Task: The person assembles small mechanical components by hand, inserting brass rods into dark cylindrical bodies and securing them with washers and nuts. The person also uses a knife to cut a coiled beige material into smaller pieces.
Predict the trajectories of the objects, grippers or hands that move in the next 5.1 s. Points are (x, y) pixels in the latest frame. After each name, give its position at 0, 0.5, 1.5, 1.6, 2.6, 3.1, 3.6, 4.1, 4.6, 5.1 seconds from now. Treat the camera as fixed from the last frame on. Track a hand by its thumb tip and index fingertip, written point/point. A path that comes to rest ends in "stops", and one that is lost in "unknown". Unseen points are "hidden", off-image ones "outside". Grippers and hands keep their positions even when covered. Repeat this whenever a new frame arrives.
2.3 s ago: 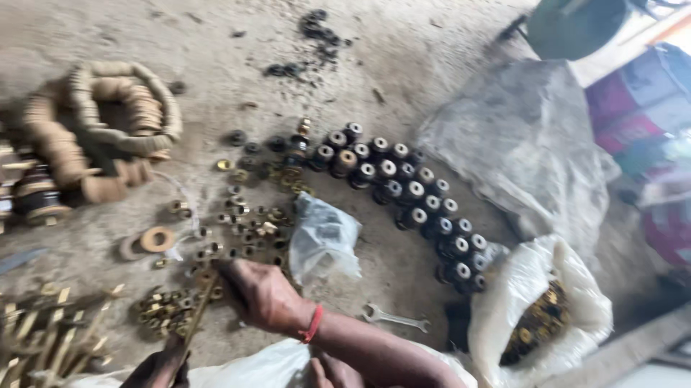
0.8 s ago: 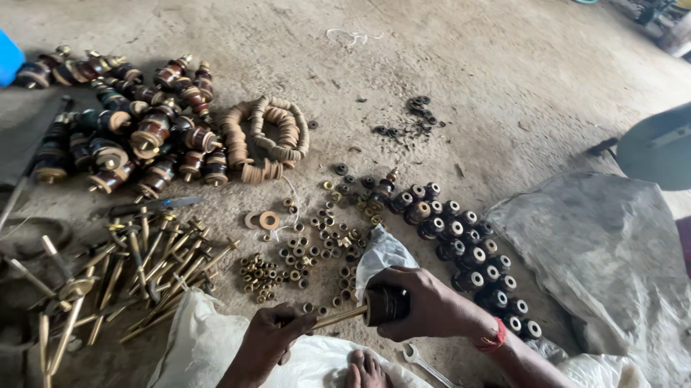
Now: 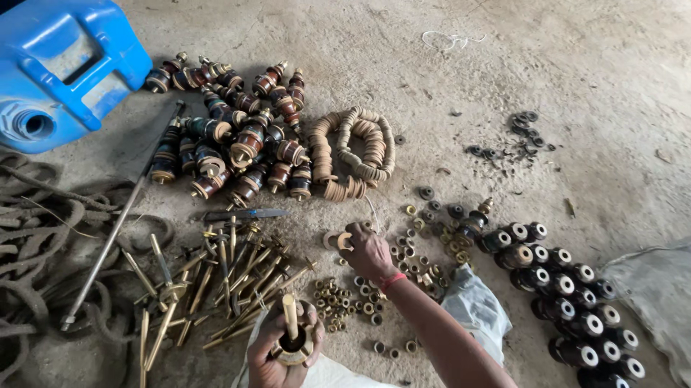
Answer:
brass rod with flanged end: (290, 321) (310, 307) (384, 357) (389, 368) outside (405, 370) (381, 341) (357, 303) (345, 301) (394, 343)
short dark ceramic collar: (293, 345) (302, 330) (355, 387) outside outside outside (347, 365) (342, 349) (329, 348) (366, 377)
tan cork washer: (344, 240) (350, 265) (369, 345) (375, 355) (378, 379) (367, 383) (342, 361) (338, 334) (324, 336) (360, 368)
dark glazed insulator body: hidden hidden (461, 369) outside outside (391, 374) (365, 352) (351, 318) (339, 316) (384, 355)
small clear plastic bag: (475, 310) (475, 310) (475, 310) (475, 310) (475, 310) (475, 310) (475, 310) (475, 310) (475, 310) (496, 317)
left hand: (278, 321)/(298, 305) (291, 305)/(304, 300) (348, 348)/(374, 341) (350, 349)/(382, 343) (384, 368)/(391, 373) (370, 347)/(384, 366) (352, 330)/(365, 337) (323, 310)/(356, 314) (321, 310)/(342, 308) (361, 334)/(384, 338)
right hand: (343, 252)/(353, 234) (333, 243)/(334, 230) outside/(424, 345) outside/(439, 353) (458, 387)/(437, 361) (414, 387)/(403, 352) (436, 340)/(429, 329) (420, 350)/(418, 346) (438, 357)/(436, 355) (470, 341)/(471, 334)

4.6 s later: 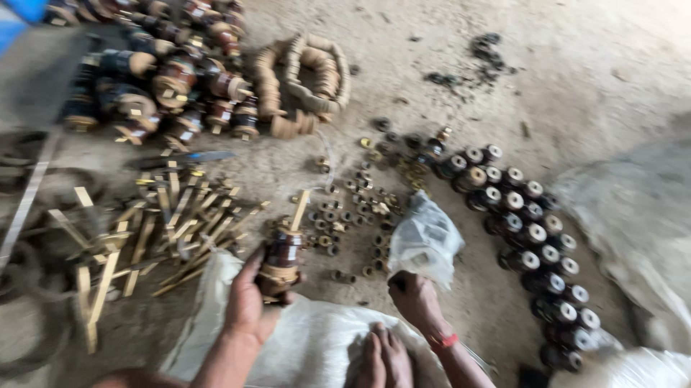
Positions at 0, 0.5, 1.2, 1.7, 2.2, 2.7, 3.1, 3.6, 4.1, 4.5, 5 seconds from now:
brass rod with flanged end: (289, 235) (342, 271) (316, 261) (345, 284) (354, 286) (359, 333) (362, 341) (364, 349) (371, 336) (362, 331) (339, 279)
short dark ceramic collar: (274, 281) (315, 305) (296, 303) (312, 312) (317, 308) (312, 328) (315, 336) (315, 342) (325, 341) (320, 331) (304, 308)
tan cork washer: (278, 273) (320, 298) (300, 296) (317, 309) (322, 309) (321, 324) (324, 332) (324, 338) (331, 333) (328, 327) (310, 304)
dark glazed insulator body: (284, 250) (332, 283) (309, 276) (333, 291) (340, 294) (342, 333) (346, 341) (347, 349) (355, 341) (350, 334) (326, 289)
small tan washer: hidden hidden (403, 272) (397, 288) (400, 273) (401, 331) (408, 339) (410, 349) (383, 336) (372, 330) (345, 276)
small clear plastic bag: (425, 240) (457, 239) (429, 245) stops
left hand: (262, 245)/(288, 242) (307, 265)/(333, 268) (287, 264)/(312, 259) (317, 277)/(331, 286) (332, 285)/(339, 289) (346, 332)/(337, 327) (348, 341)/(341, 337) (347, 347)/(338, 340) (358, 342)/(358, 341) (351, 332)/(345, 325) (306, 276)/(317, 273)
right hand: (398, 284)/(396, 282) (428, 266)/(430, 260) (400, 281)/(404, 271) (391, 293)/(398, 281) (406, 288)/(400, 263) (405, 344)/(399, 320) (411, 354)/(406, 329) (414, 364)/(409, 340) (395, 352)/(391, 335) (378, 339)/(376, 330) (404, 206)/(405, 197)

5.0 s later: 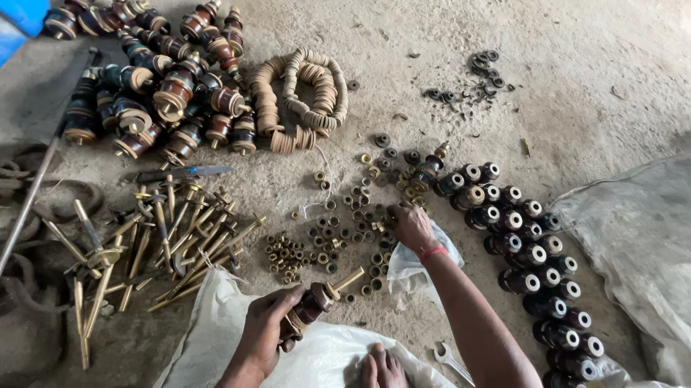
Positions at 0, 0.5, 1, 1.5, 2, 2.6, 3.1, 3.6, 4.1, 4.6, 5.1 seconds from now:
brass rod with flanged end: (326, 294) (326, 290) (315, 288) (293, 271) (329, 290) (343, 314) (340, 358) outside (244, 257) (272, 260) (289, 269)
short dark ceramic collar: (289, 325) (294, 328) (285, 331) (269, 314) (291, 324) (296, 340) (288, 359) (322, 385) (225, 304) (247, 308) (260, 311)
tan cork washer: (296, 321) (299, 321) (289, 323) (273, 307) (297, 322) (304, 338) (296, 355) (330, 380) (230, 294) (252, 299) (266, 303)
dark glazed insulator body: (312, 305) (315, 303) (302, 303) (283, 287) (315, 304) (325, 322) (321, 361) outside (238, 272) (263, 277) (279, 282)
small tan washer: (331, 291) (332, 287) (316, 287) (294, 270) (331, 289) (347, 313) (346, 358) hidden hidden hidden hidden
brass cap washer: hidden (361, 259) (320, 284) (298, 264) (335, 286) (352, 311) (349, 357) (297, 301) (251, 250) (275, 256) (294, 263)
black rubber washer: hidden hidden hidden hidden hidden (390, 299) (389, 352) (319, 295) (254, 242) (280, 247) (299, 256)
small clear plastic bag: (421, 261) (421, 261) (421, 261) (422, 254) (419, 256) (397, 267) stops
left hand: (292, 292)/(303, 288) (292, 289)/(310, 297) (279, 290)/(300, 298) (254, 283)/(279, 281) (294, 295)/(305, 291) (311, 305)/(322, 311) (314, 343)/(313, 339) (345, 376)/(346, 367) (215, 274)/(227, 270) (233, 275)/(250, 271) (253, 276)/(267, 276)
right hand: (390, 217)/(392, 207) (368, 254)/(361, 249) (331, 287)/(319, 271) (409, 288)/(407, 281) (405, 288)/(405, 280) (395, 314)/(397, 293) (394, 360)/(396, 343) outside/(390, 378) (331, 264)/(327, 259) (386, 233)/(387, 226) (365, 240)/(352, 224)

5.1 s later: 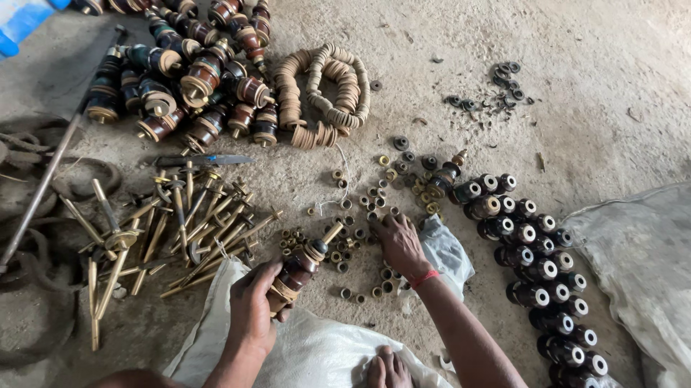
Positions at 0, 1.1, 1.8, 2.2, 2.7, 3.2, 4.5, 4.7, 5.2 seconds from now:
brass rod with flanged end: (309, 259) (298, 250) (328, 268) (339, 287) (342, 298) stops
short dark ceramic collar: (278, 297) (271, 290) (292, 298) (295, 308) (297, 317) stops
tan cork washer: (284, 290) (275, 285) (297, 295) (301, 309) (303, 316) stops
dark glazed insulator body: (298, 271) (288, 265) (315, 280) (323, 295) (324, 305) stops
brass cap washer: (314, 253) (302, 246) (333, 264) (345, 286) (347, 298) stops
black rubber washer: (320, 247) (306, 241) (340, 261) (352, 283) (355, 296) (357, 297) stops
brass sleeve: hidden (313, 234) (349, 257) (362, 281) (364, 294) (367, 295) stops
small brass nut: hidden hidden (385, 251) (384, 276) (384, 290) (387, 292) stops
left hand: (274, 262)/(286, 264) (258, 257)/(284, 255) (293, 268)/(305, 264) (310, 280)/(313, 282) (313, 283)/(313, 298) (318, 290)/(316, 292) (319, 287)/(313, 300) stops
right hand: (382, 238)/(370, 221) (347, 241)/(339, 233) (393, 261)/(389, 246) (391, 285)/(385, 267) (389, 297)/(384, 279) (393, 289)/(385, 282) (389, 302)/(384, 284) stops

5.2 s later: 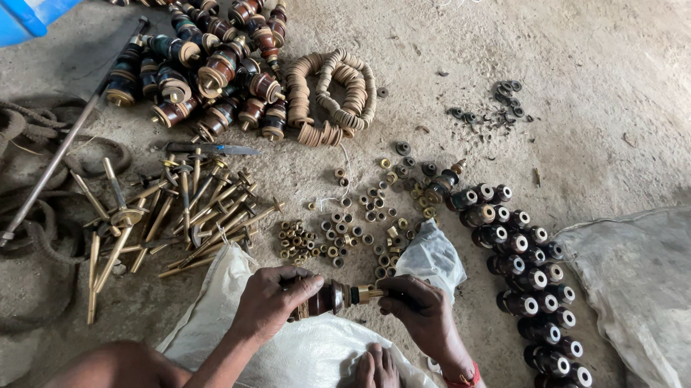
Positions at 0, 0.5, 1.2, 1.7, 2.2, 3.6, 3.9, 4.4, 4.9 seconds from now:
brass rod with flanged end: (340, 296) (341, 296) (341, 296) (342, 299) (340, 297) (177, 129) stops
short dark ceramic collar: (296, 305) (298, 302) (297, 301) (298, 305) (296, 305) (168, 134) stops
dark glazed insulator body: (326, 299) (329, 298) (328, 298) (329, 300) (327, 299) (188, 123) stops
brass rod with flanged end: hidden hidden hidden hidden hidden hidden hidden (286, 257) (291, 287)
left hand: (319, 281)/(314, 291) (323, 285)/(319, 284) (322, 285)/(318, 287) (321, 284)/(319, 287) (321, 283)/(319, 286) (168, 180)/(145, 155) (157, 187)/(164, 163) (252, 212)/(263, 215) (284, 237)/(277, 238)
right hand: (385, 301)/(381, 283) (389, 295)/(381, 284) (404, 296)/(392, 285) (418, 284)/(400, 273) (414, 283)/(399, 273) (383, 320)/(381, 316) (391, 323)/(382, 320) (367, 316)/(360, 310) (362, 162)/(354, 145)

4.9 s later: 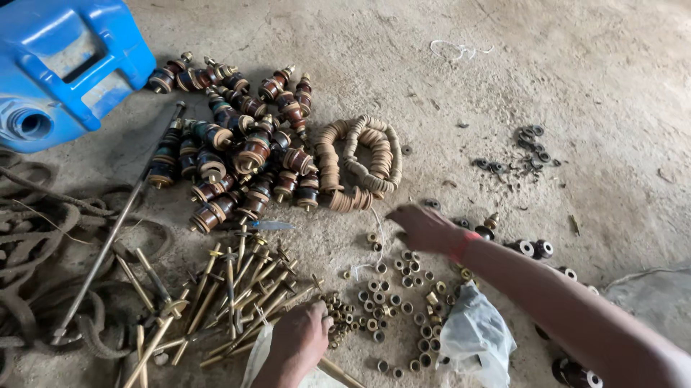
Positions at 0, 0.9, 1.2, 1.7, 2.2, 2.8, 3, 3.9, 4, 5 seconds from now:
strung loop of beige washers: (373, 154) outside outside outside outside outside outside outside outside outside
small clear plastic bag: (476, 337) (476, 337) (476, 337) (497, 327) (550, 335) (528, 352) (528, 358) (520, 360) stops
blue-handled knife: (259, 225) (259, 225) (259, 225) (259, 225) (259, 225) (259, 225) (259, 225) hidden hidden outside
left hand: (324, 316)/(317, 317) (379, 363)/(380, 309) outside outside outside outside outside (284, 215)/(273, 205) (288, 219)/(278, 209) outside
right hand: (399, 233)/(390, 216) (508, 335)/(475, 329) outside (472, 340)/(480, 326) (590, 342)/(591, 343) (509, 387)/(515, 384) (503, 382)/(505, 379) outside outside outside

